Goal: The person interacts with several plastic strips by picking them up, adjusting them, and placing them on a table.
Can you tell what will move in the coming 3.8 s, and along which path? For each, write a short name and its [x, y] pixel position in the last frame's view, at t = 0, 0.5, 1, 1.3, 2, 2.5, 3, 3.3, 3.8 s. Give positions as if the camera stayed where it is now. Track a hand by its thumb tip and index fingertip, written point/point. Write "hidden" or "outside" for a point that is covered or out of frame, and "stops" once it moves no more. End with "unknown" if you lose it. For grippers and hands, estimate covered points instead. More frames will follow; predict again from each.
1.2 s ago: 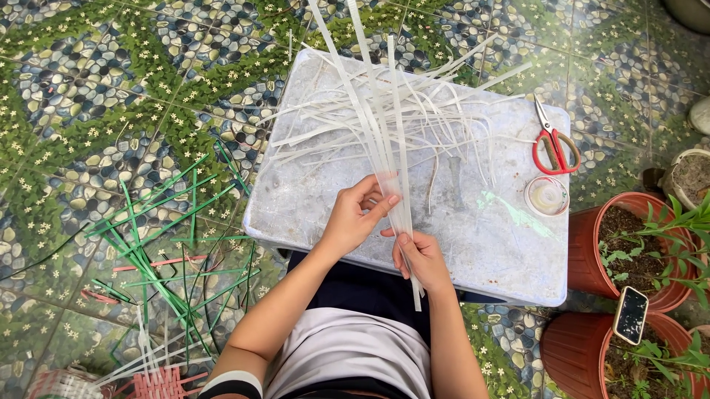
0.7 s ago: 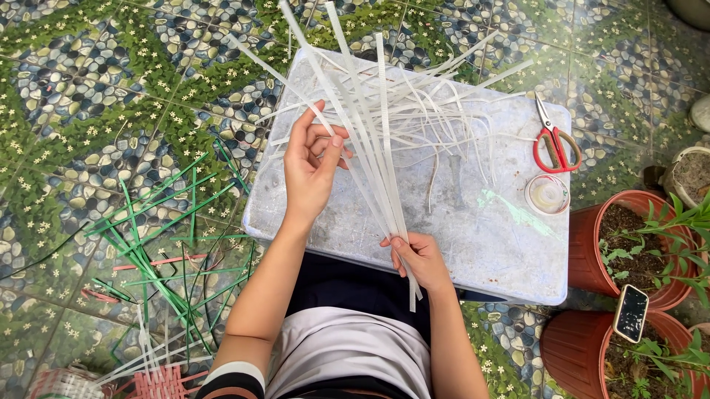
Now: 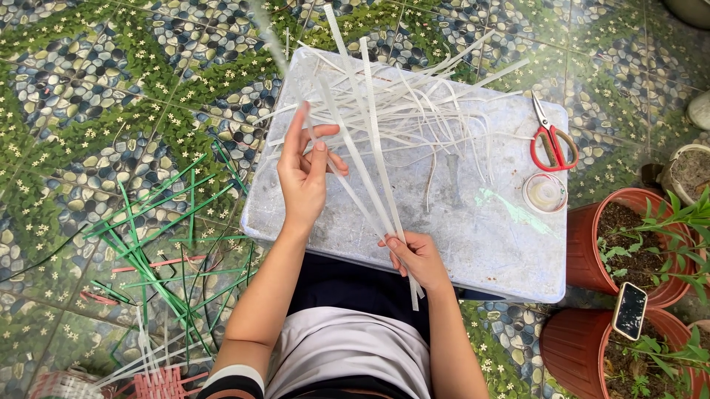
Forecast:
bunch of translucent white plastic strips: [366, 164] [370, 164] [374, 162] [369, 165] [361, 168] [359, 164] [351, 168] stops
left hand: [319, 143]/[314, 112] [352, 157]/[333, 130] [372, 168]/[385, 148] [392, 183]/[398, 171] [395, 184]/[393, 193] [373, 167]/[369, 192] [376, 172]/[366, 162] [373, 174]/[378, 192] [370, 171]/[373, 192]

